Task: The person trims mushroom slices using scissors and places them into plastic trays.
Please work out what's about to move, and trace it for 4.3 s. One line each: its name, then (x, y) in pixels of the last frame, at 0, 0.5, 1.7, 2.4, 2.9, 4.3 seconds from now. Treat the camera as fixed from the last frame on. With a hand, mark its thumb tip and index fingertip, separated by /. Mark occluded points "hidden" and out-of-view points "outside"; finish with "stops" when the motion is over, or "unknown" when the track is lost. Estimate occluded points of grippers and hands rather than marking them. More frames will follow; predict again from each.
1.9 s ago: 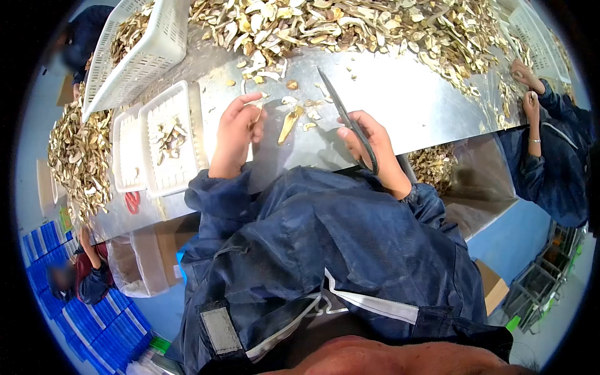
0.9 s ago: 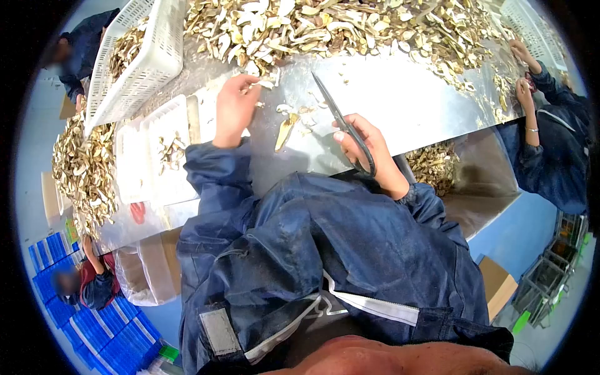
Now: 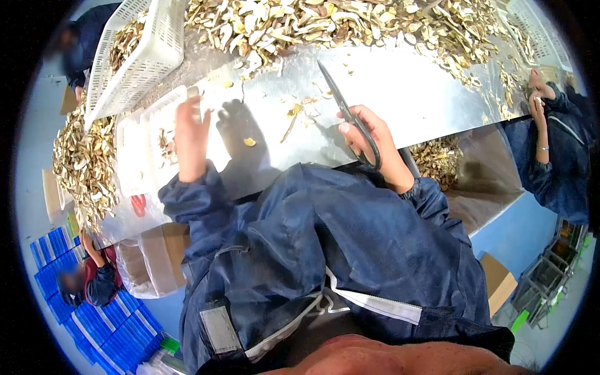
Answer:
small brown-edged mushroom slice: hidden hidden (211, 59) (211, 65) (224, 71) (224, 62)
left hand: (209, 112)/(200, 99) (254, 121)/(252, 121) (220, 58)/(218, 55) (223, 61)/(225, 59) (222, 58)/(227, 57) (223, 66)/(223, 61)

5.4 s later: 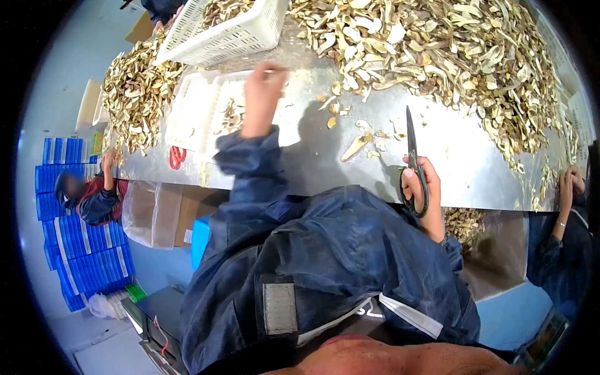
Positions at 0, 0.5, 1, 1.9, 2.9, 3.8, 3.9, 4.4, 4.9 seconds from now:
dark brown mushroom slice: hidden hidden hidden hidden (319, 91) (289, 104) (248, 107) hidden hidden
mushroom slice with tapered brown stem: hidden hidden hidden hidden (331, 141) (331, 141) (331, 141) (326, 135) (333, 123)
left hand: (286, 73)/(280, 70) (328, 82)/(324, 74) (332, 76)/(334, 75) (345, 103)/(337, 96) (320, 98)/(323, 94) (290, 107)/(281, 108) (255, 106)/(247, 105) (329, 140)/(328, 125) (338, 127)/(337, 118)

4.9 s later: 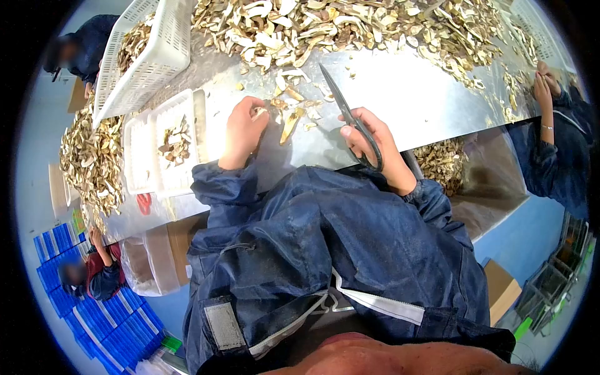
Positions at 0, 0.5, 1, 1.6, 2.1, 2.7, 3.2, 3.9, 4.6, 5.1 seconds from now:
black scissors: (350, 117) (348, 118) (349, 117) (349, 117) (348, 117) (348, 117) (348, 117) (348, 117) (334, 147) (325, 154)
mushroom slice with tapered brown stem: (258, 112) (239, 111) (248, 114) (269, 102) hidden hidden hidden hidden hidden hidden
small pale mushroom slice: hidden hidden hidden hidden hidden (285, 108) (285, 108) (279, 105) (262, 142) (269, 151)
left hand: (265, 114)/(261, 106) (229, 104)/(243, 102) (237, 97)/(252, 99) (283, 102)/(267, 102) (278, 76)/(271, 77) (254, 89)/(259, 86) (266, 93)/(262, 99) (284, 107)/(270, 103) (260, 161)/(267, 152) (266, 171)/(271, 162)
right hand: (342, 130)/(340, 123) (341, 131)/(340, 122) (342, 130)/(339, 122) (342, 130)/(340, 122) (341, 130)/(340, 122) (342, 131)/(341, 122) (341, 131)/(340, 123) (342, 131)/(341, 122) (326, 163)/(324, 148) (318, 168)/(321, 158)

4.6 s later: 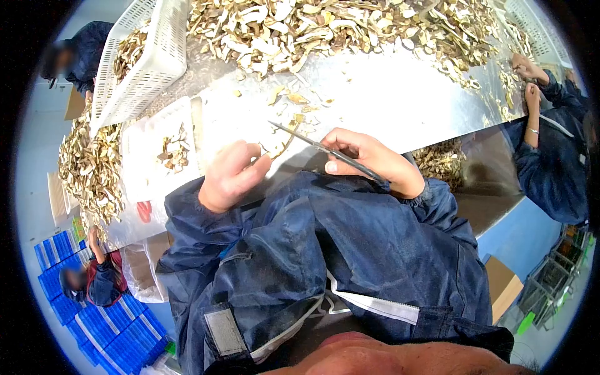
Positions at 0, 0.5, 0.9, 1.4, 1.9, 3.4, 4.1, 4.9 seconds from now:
black scissors: (333, 153) (323, 160) (337, 135) (355, 117) (360, 118) (349, 127) (340, 136) (366, 112)
broad white mushroom slice: hidden hidden hidden hidden hidden (277, 84) (300, 102) hidden
left hand: (259, 169)/(266, 160) (266, 179)/(271, 170) (228, 154)/(232, 146) (186, 120)/(182, 117) (297, 104)/(300, 94) (266, 89)/(269, 87) (292, 104)/(292, 101) (295, 77)/(287, 72)
right hand: (325, 169)/(322, 155) (317, 174)/(320, 164) (327, 143)/(335, 135) (346, 126)/(346, 122) (352, 129)/(350, 122) (337, 139)/(341, 125) (330, 147)/(340, 133) (359, 120)/(355, 116)

